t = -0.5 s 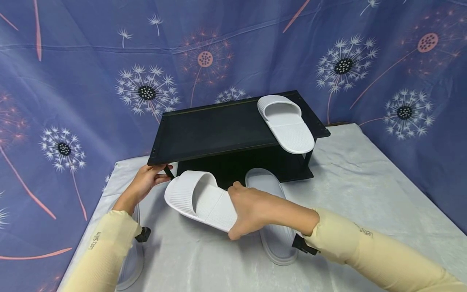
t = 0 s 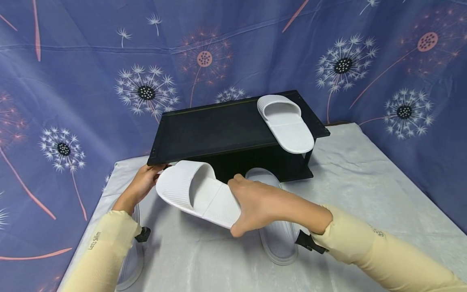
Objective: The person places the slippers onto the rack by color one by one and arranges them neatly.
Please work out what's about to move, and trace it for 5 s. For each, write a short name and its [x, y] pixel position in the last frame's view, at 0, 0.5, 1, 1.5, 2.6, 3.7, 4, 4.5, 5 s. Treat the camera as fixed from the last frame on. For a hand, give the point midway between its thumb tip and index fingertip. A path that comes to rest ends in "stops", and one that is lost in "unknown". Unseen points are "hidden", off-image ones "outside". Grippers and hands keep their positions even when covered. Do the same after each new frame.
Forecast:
white slipper: [201, 195] [202, 190] [206, 168] [217, 146] [232, 127] [234, 127] stops
right hand: [237, 216] [238, 208] [239, 190] [244, 170] [251, 151] [247, 150] [247, 151] stops

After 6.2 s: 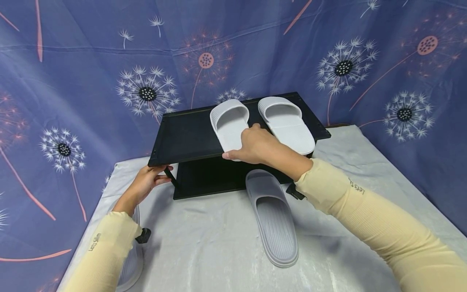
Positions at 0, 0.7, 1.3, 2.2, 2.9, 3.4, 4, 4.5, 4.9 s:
left hand: [170, 164] [170, 164] [170, 165] [168, 165] [169, 175] [178, 183] [184, 184] [191, 183] [194, 184]
right hand: [241, 149] [246, 130] [250, 137] [272, 129] [303, 114] [328, 111] [344, 115] [336, 138] [323, 147]

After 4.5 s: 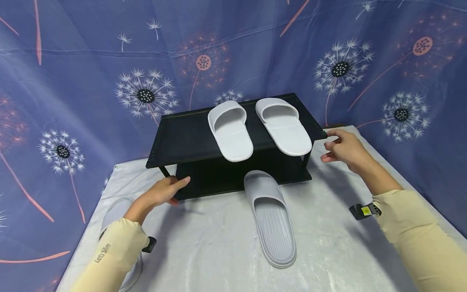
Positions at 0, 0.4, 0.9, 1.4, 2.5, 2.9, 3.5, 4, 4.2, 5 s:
left hand: [189, 184] [192, 185] [198, 187] [213, 190] [252, 205] [270, 218] [280, 241] [284, 237] [289, 240] [289, 251]
right hand: [333, 139] [320, 148] [316, 148] [316, 147] stops

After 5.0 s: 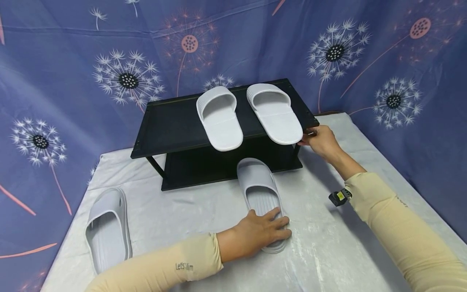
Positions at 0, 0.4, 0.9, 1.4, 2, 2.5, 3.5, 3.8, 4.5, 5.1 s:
gray slipper: [263, 204] [263, 204] [263, 204] [260, 197] [253, 185] [244, 171] [253, 155] [256, 152] [260, 152] [260, 153]
left hand: [279, 240] [281, 240] [281, 240] [277, 232] [268, 217] [259, 194] [266, 170] [270, 169] [272, 171] [271, 173]

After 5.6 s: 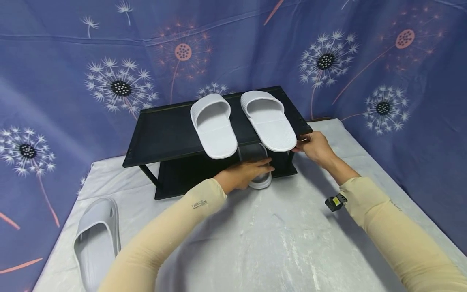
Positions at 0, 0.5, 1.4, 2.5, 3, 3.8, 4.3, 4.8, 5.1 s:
gray slipper: [98, 246] [98, 246] [98, 246] [98, 246] [98, 246] [95, 243] [96, 243] [103, 237] [120, 233]
left hand: [264, 177] [251, 175] [210, 200] [139, 224] [110, 241] [97, 257] [97, 261] [103, 257] [119, 255]

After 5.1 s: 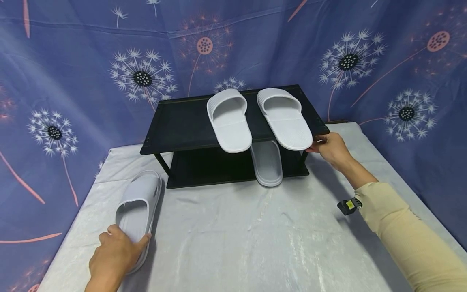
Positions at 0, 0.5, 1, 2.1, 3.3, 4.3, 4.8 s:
gray slipper: [136, 218] [148, 220] [160, 217] [196, 186] [213, 166] [218, 160] [221, 158]
left hand: [133, 239] [144, 243] [156, 239] [188, 202] [213, 169] [220, 163] [223, 161]

